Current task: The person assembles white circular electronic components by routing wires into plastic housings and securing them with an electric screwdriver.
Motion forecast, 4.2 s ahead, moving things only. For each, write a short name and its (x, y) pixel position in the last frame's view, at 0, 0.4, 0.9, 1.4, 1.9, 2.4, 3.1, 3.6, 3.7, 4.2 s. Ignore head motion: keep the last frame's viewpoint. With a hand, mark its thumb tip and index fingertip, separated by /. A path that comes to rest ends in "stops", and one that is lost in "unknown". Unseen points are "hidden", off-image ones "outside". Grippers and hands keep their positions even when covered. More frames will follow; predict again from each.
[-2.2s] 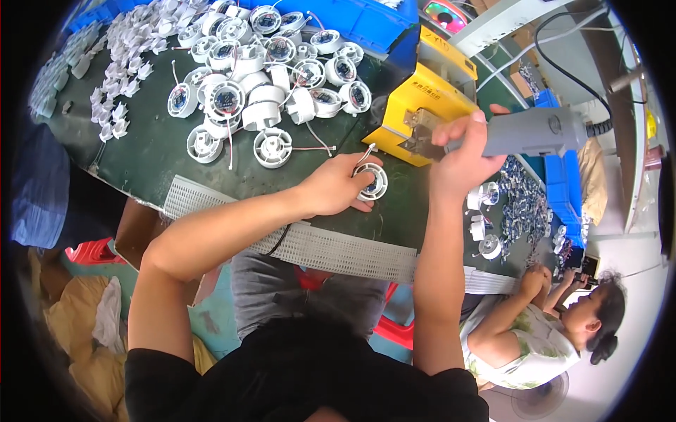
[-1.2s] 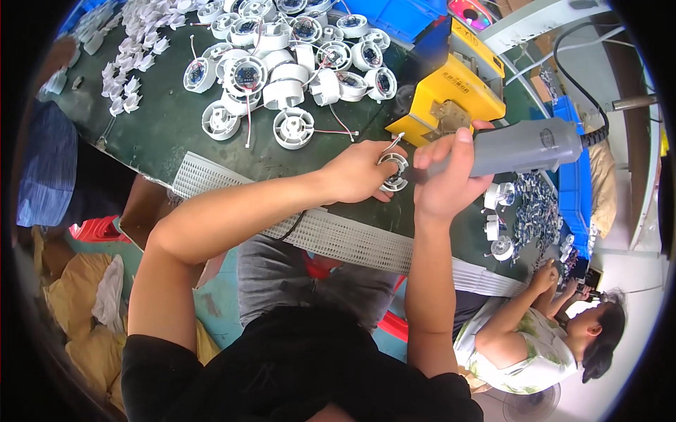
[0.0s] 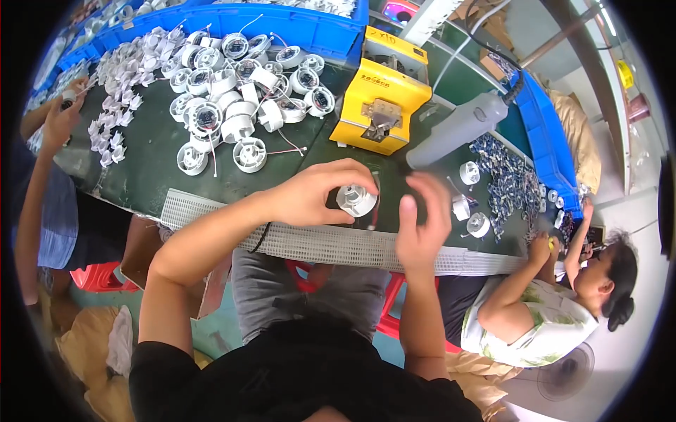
gray electric screwdriver: (456, 131) (456, 131) (456, 131) (456, 131) (456, 131) (488, 96) (455, 79) (423, 122) (425, 122) (409, 124)
white round housing with wires: (356, 197) (354, 182) (348, 199) (353, 182) (358, 186) (341, 175) stops
left hand: (349, 219)/(376, 191) (357, 196)/(364, 171) (355, 172)/(371, 180) (347, 163)/(367, 161) (359, 190)/(375, 163) (348, 173)/(352, 165) (346, 169)/(351, 163) stops
right hand: (399, 198)/(404, 185) (382, 197)/(373, 185) (358, 195)/(363, 198) (378, 191)/(374, 181) (361, 188)/(376, 172) (444, 91)/(473, 84) (411, 79)/(430, 73) (383, 122)/(405, 106) (381, 123)/(403, 106) (369, 128)/(390, 110)

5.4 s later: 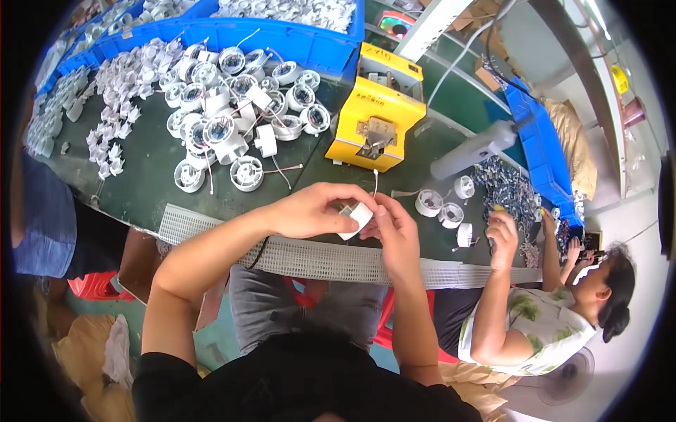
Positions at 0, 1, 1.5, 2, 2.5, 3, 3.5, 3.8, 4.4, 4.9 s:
gray electric screwdriver: (474, 150) (474, 150) (474, 150) (474, 150) (474, 150) (474, 150) (474, 150) (485, 118) (459, 149) (446, 164)
white round housing with wires: (356, 219) (347, 203) (343, 184) (342, 191) (348, 191) (336, 186) (345, 203) (345, 204) (344, 195) (346, 195)
left hand: (356, 225)/(373, 208) (346, 177)/(362, 186) (338, 166)/(354, 164) (336, 164)/(358, 169) (339, 167)/(358, 167) (327, 156)/(350, 163) (350, 206)/(352, 187) (349, 201)/(353, 188) (346, 192)/(354, 186) (346, 191)/(354, 187)
right hand: (380, 206)/(373, 195) (364, 205)/(362, 206) (371, 203)/(374, 191) (353, 213)/(355, 209) (357, 197)/(358, 184) (339, 194)/(352, 184) (418, 149)/(447, 137) (453, 113)/(475, 102) (405, 141)/(433, 124) (390, 157)/(417, 137)

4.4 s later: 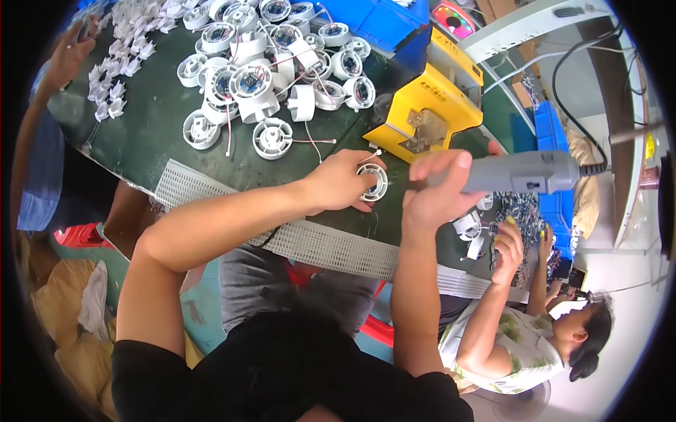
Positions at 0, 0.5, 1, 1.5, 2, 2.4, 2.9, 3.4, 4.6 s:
gray electric screwdriver: (511, 173) (494, 184) (492, 182) (477, 172) (472, 104) stops
white round housing with wires: (452, 207) (452, 207) (452, 207) (452, 207) (427, 200) (387, 210) (378, 200) (374, 212) (389, 207)
left hand: (376, 179)/(383, 174) (376, 178)/(383, 175) (376, 177)/(383, 174) (378, 174)/(384, 172) (370, 207)/(401, 167) (380, 226)/(405, 198) (387, 177)/(403, 189) (393, 175)/(390, 204) (393, 216)/(408, 188)
right hand: (464, 149)/(490, 138) (446, 162)/(473, 147) (436, 162)/(466, 145) (422, 161)/(447, 141) (421, 203)/(444, 179) (407, 206)/(422, 189) (409, 217)/(406, 217) (380, 218)/(393, 216) (403, 208)/(416, 195)

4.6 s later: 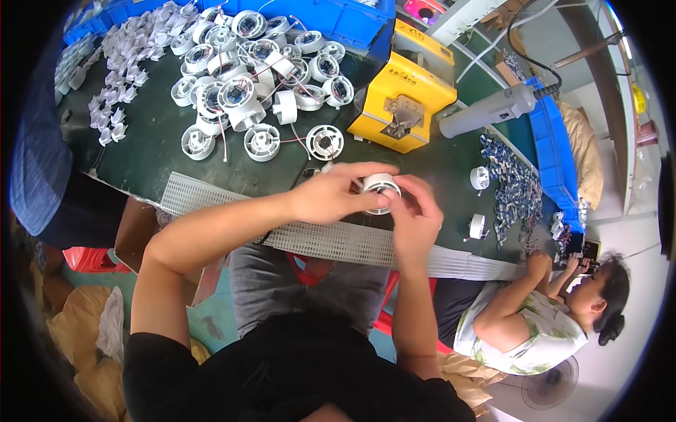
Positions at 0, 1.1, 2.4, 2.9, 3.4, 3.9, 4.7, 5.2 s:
gray electric screwdriver: (488, 112) (491, 153) (469, 175) (491, 104) stops
white round housing with wires: (380, 193) (366, 187) (363, 185) hidden hidden hidden hidden hidden
white round housing with wires: (324, 142) (324, 142) (324, 142) (324, 142) (367, 154) (369, 167) (362, 173) (359, 169)
left hand: (383, 200)/(396, 173) (367, 185)/(376, 177) (371, 180)/(378, 177) (319, 125)/(315, 86) (367, 166)/(360, 142) (373, 176)/(387, 153) (371, 150)/(382, 157) (363, 142)/(378, 151)
right hand: (394, 192)/(405, 178) (433, 140)/(465, 121) (406, 161)/(433, 138) (383, 177)/(409, 168) (389, 193)/(400, 194) (402, 188)/(398, 169) (372, 174)/(377, 175) (372, 180)/(390, 158)

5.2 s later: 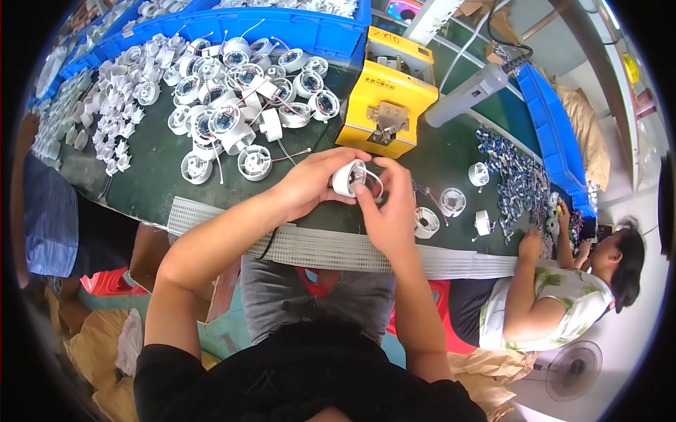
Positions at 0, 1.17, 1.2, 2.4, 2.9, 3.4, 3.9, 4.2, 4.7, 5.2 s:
gray electric screwdriver: (468, 95) (468, 95) (468, 95) (471, 79) (446, 132) (422, 127) (461, 127) stops
white round housing with wires: (425, 222) (425, 222) (425, 222) (425, 222) (425, 222) (425, 222) (425, 222) (397, 207) (368, 201) (357, 193)
left hand: (350, 152)/(367, 159) (346, 161)/(367, 152) (347, 161)/(368, 152) (354, 177)/(356, 170) (355, 173)/(363, 168) (353, 172)/(361, 169) (303, 132)/(316, 97) (376, 237)/(393, 181) (371, 229)/(391, 170) (364, 220)/(380, 184)
right hand: (364, 188)/(379, 164) (364, 181)/(369, 170) (363, 180)/(370, 169) (425, 78)/(450, 67) (402, 130)/(430, 108) (384, 133)/(407, 111) (392, 191)/(424, 156) (391, 218)/(425, 183) (394, 208)/(392, 194) (391, 207)/(383, 205)

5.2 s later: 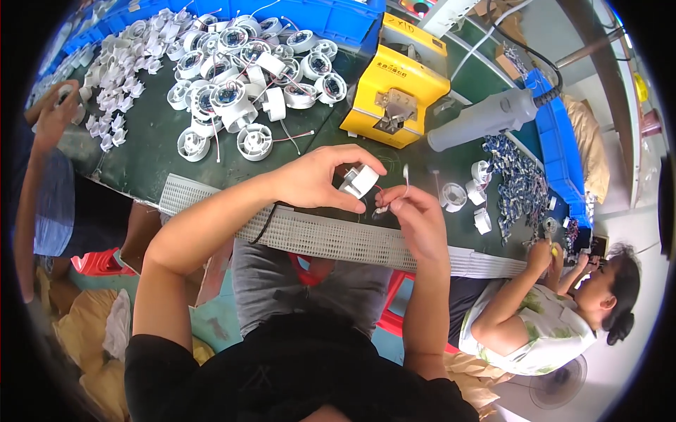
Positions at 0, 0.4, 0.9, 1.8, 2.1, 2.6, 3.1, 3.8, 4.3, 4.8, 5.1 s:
gray electric screwdriver: (482, 120) (482, 120) (482, 120) (482, 120) (482, 120) (478, 65) (456, 128) (455, 123) (486, 114) stops
white round housing with wires: (359, 180) (353, 177) (359, 176) (367, 177) (357, 177) (351, 166) (352, 164) (354, 165) hidden hidden hidden
white round housing with wires: (452, 196) (452, 196) (452, 196) (452, 196) (452, 196) (452, 196) (452, 196) (452, 196) (451, 196) (373, 194) (371, 189)
left hand: (364, 208)/(383, 173) (360, 142)/(376, 171) (366, 151)/(384, 162) (371, 169)/(392, 145) (366, 181)/(376, 165) (357, 161)/(363, 154) (356, 160)/(366, 154) (359, 160)/(370, 156) (308, 113)/(333, 69) (372, 220)/(395, 175) (367, 211)/(396, 170)
right hand: (392, 198)/(385, 195) (365, 208)/(365, 210) (377, 192)/(390, 176) (374, 178)/(391, 157) (436, 137)/(472, 130) (436, 65)/(461, 59) (415, 121)/(439, 102) (395, 125)/(418, 104) (443, 204)/(451, 176) (402, 192)/(427, 170) (394, 188)/(398, 181)

